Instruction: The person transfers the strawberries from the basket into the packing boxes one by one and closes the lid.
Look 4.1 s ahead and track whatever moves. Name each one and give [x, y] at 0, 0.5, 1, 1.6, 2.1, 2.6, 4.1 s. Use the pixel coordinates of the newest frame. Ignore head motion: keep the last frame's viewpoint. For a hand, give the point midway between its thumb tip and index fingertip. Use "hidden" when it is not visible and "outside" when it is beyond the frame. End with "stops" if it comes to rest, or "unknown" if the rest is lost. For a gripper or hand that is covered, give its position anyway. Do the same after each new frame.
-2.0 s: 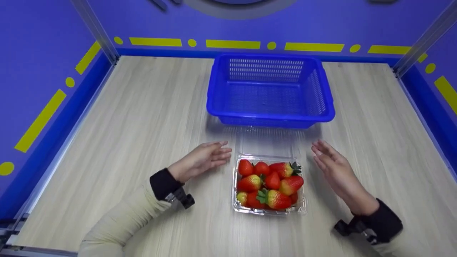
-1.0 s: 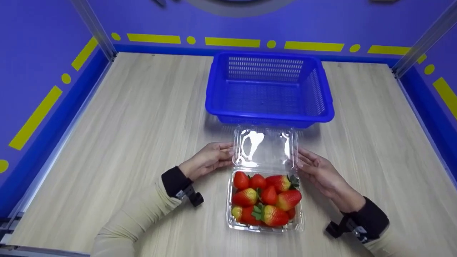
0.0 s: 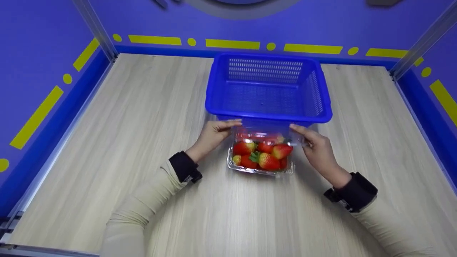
left hand: [238, 131] [235, 149] [233, 163] [235, 168] [254, 164] [258, 168] [262, 164]
right hand: [297, 136] [292, 161] [288, 166] stops

